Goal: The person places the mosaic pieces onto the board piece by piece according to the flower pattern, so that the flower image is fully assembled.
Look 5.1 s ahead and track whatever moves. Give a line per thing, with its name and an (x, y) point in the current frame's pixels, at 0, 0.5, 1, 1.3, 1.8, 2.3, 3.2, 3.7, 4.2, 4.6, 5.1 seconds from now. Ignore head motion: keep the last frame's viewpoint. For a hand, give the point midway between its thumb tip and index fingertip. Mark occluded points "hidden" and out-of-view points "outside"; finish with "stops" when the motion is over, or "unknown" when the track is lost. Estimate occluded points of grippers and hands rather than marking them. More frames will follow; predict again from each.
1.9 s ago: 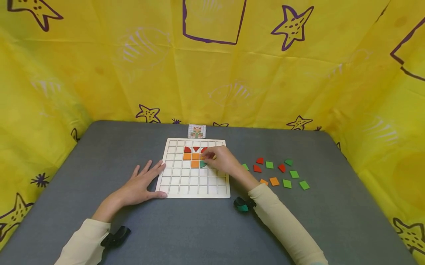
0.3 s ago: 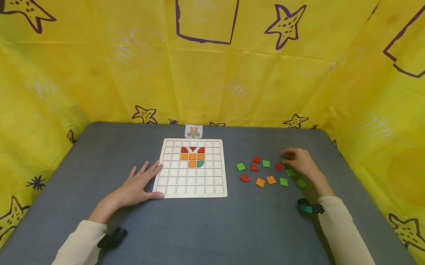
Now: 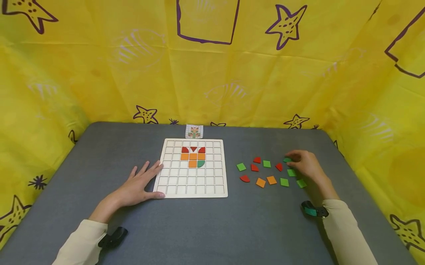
dark green quarter-circle tile: (287, 160) (286, 157) (278, 156) (268, 155) (252, 153) (239, 152) (215, 154) (199, 156) (187, 161) (183, 163) (184, 163)
right hand: (286, 160) (286, 157) (277, 154) (266, 152) (250, 152) (237, 151) (211, 153) (195, 156) (181, 159) (176, 161) (178, 162)

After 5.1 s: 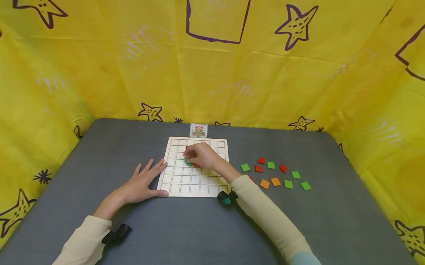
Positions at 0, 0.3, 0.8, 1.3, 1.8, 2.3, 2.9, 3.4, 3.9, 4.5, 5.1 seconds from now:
light green square tile: (271, 165) (271, 165) (271, 165) (271, 165) (271, 165) (271, 165) (271, 165) (273, 164) (270, 162) (253, 159) (235, 160)
right hand: (182, 160) (183, 161) (188, 159) (206, 159) (239, 153) (257, 158) (267, 163) (269, 164) (269, 159) (251, 157) (232, 158)

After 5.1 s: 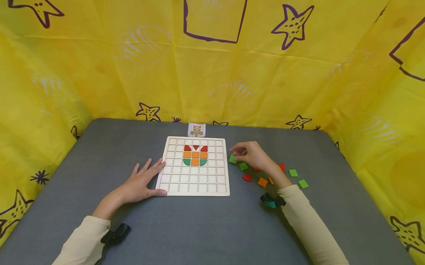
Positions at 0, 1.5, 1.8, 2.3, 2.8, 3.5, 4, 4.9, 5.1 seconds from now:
light green square tile: (233, 159) (194, 168) stops
right hand: (230, 157) (189, 166) (188, 168) (189, 168) (198, 163) (231, 156) (254, 157) (257, 159) (257, 159)

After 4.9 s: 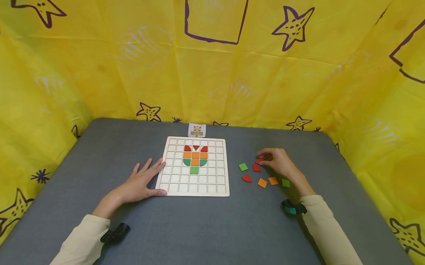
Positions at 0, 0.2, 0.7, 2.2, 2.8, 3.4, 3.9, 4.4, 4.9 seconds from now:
red quarter-circle tile: (259, 160) (259, 161) (249, 160) (214, 165) (204, 169) stops
right hand: (257, 160) (257, 159) (247, 157) (210, 163) (200, 167) (199, 169) (199, 169) (213, 164) (236, 160)

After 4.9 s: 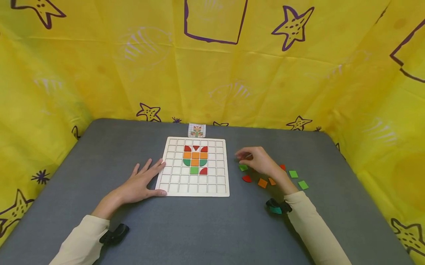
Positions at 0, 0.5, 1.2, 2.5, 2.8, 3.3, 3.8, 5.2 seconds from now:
red quarter-circle tile: (256, 168) (256, 168) (256, 168) (240, 162) (233, 163) (219, 164) (203, 166) (184, 170)
right hand: (236, 160) (253, 166) (253, 168) (235, 159) (227, 160) (213, 162) (197, 164) (177, 169)

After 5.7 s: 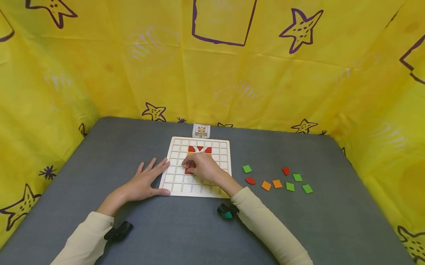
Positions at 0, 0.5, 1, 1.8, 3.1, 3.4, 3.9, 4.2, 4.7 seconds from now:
light green square tile: (247, 169) (247, 169) (247, 169) hidden (239, 165) (229, 167) (217, 169) (215, 172) (216, 172)
right hand: (181, 170) (184, 170) (199, 173) (237, 168) (234, 163) (224, 165) (212, 167) stops

